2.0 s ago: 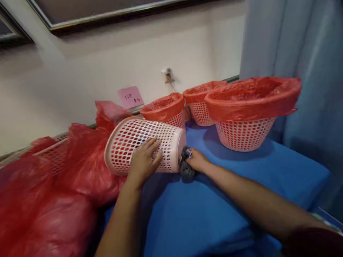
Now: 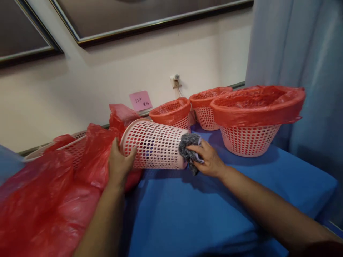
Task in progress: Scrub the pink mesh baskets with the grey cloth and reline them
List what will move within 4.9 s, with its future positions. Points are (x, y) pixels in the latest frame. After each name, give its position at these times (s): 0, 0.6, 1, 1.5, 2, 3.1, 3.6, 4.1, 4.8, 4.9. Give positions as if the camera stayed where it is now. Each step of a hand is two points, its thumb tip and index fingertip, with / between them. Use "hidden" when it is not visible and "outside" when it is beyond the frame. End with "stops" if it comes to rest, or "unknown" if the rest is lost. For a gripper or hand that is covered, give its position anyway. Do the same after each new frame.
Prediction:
unlined pink mesh basket: (155, 145) (158, 138) (168, 156) (166, 159) (164, 158) (168, 153) stops
grey cloth: (189, 151) (205, 161) (200, 171) (191, 185) (183, 188) (180, 183) (182, 181) (186, 175) (184, 179) (196, 159)
left hand: (138, 146)/(124, 139) (129, 168)/(128, 166) (155, 204)/(164, 199) (175, 209)/(182, 202) (179, 201)/(183, 198) (171, 192)/(172, 190) (171, 191)/(173, 188) (172, 192)/(174, 190) (168, 189)/(171, 191) (161, 187)/(163, 192)
right hand: (193, 160)/(186, 148) (201, 148)/(200, 143) unknown

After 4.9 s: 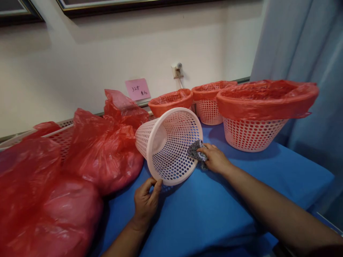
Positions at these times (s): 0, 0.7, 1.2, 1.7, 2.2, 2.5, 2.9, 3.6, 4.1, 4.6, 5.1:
grey cloth: (198, 153) (192, 160) (200, 148) (195, 155) (199, 150) (192, 162) (188, 178) (191, 167) (192, 166) (191, 176) (188, 178)
left hand: (163, 181)/(164, 186) (170, 183)/(170, 187) (170, 182)/(171, 190) (164, 180)/(165, 191) (167, 182)/(167, 189) (167, 184)/(167, 189) (177, 188)/(179, 189) (173, 186)/(173, 192) (173, 187)/(173, 194) (175, 187)/(175, 196) (177, 188)/(178, 196)
right hand: (204, 163)/(193, 155) (201, 167)/(190, 159) (206, 157)/(198, 149) (203, 165)/(192, 156) (207, 160)/(197, 152) (201, 167)/(189, 159) (195, 180)/(183, 173) (201, 171)/(189, 162) (203, 170)/(190, 162) (200, 176)/(187, 168) (193, 182)/(182, 173)

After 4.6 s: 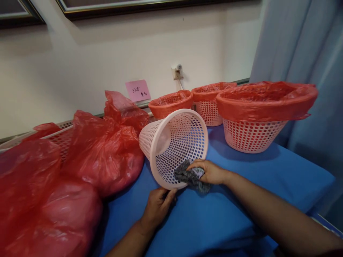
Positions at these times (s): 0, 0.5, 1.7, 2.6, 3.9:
grey cloth: (191, 177) (188, 180) (187, 174) (195, 160) (189, 175)
left hand: (175, 189)/(176, 198) (177, 190)/(178, 198) (171, 185)/(174, 184) (170, 185)/(172, 188) (176, 188)/(179, 186)
right hand: (200, 177)/(187, 169) (194, 184)/(182, 175) (198, 176)/(186, 168) (203, 165)/(195, 157) (196, 178)/(186, 171)

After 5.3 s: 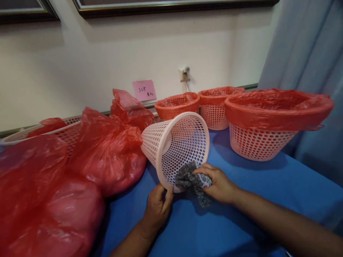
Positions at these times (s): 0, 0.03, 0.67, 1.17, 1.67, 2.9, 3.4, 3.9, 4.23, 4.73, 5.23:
unlined pink mesh basket: (176, 150) (176, 150) (175, 153) (175, 149) (176, 150) (172, 146) (173, 150) (171, 146) (171, 147) (173, 147) (171, 151)
grey cloth: (193, 182) (190, 178) (209, 131) (192, 209) (194, 110) (175, 159) (198, 122) (183, 195) (201, 129) (171, 201) (207, 154)
left hand: (173, 188)/(176, 188) (174, 188)/(175, 187) (172, 193)/(176, 188) (173, 189)/(176, 184) (161, 185)/(167, 181) (156, 180)/(149, 170) (156, 181)/(149, 167) (163, 180)/(154, 165) (155, 178)/(153, 165) (141, 181)/(154, 166) (153, 179)/(146, 165)
right hand: (203, 185)/(193, 177) (199, 189)/(189, 179) (208, 134)/(206, 129) (184, 201)/(185, 202) (198, 115)/(194, 98) (183, 169)/(173, 155) (199, 126)/(198, 118) (177, 192)/(178, 191) (201, 133)/(204, 121) (178, 203)/(169, 200) (212, 157)/(207, 155)

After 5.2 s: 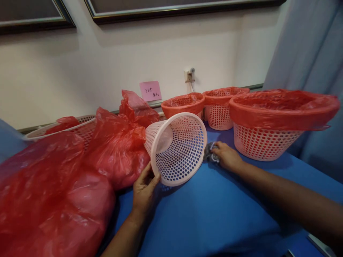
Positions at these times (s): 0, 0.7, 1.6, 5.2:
grey cloth: (211, 153) (192, 118) (163, 137) (183, 197)
left hand: (160, 173)/(153, 160) (158, 173)/(155, 162) (160, 174)/(158, 163) (163, 178)/(161, 162)
right hand: (215, 156)/(211, 153) (196, 125)/(192, 113) (170, 142)/(169, 129) (186, 200)/(184, 202)

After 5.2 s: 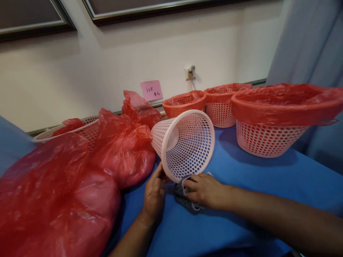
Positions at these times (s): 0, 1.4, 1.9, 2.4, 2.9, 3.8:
unlined pink mesh basket: (183, 145) (182, 146) (188, 122) (199, 131) (194, 141) (198, 143)
grey cloth: (186, 194) (205, 201) (221, 178) (220, 180) (228, 176) (234, 180)
left hand: (165, 176)/(164, 161) (164, 169)/(156, 158) (156, 122)/(155, 115) (166, 121)/(167, 115) (154, 139)/(155, 136) (147, 160)/(141, 160)
right hand: (189, 197)/(188, 199) (212, 196)/(202, 190) (226, 177)/(218, 172) (228, 181)/(217, 174) (233, 170)/(230, 164) (176, 217)/(162, 220)

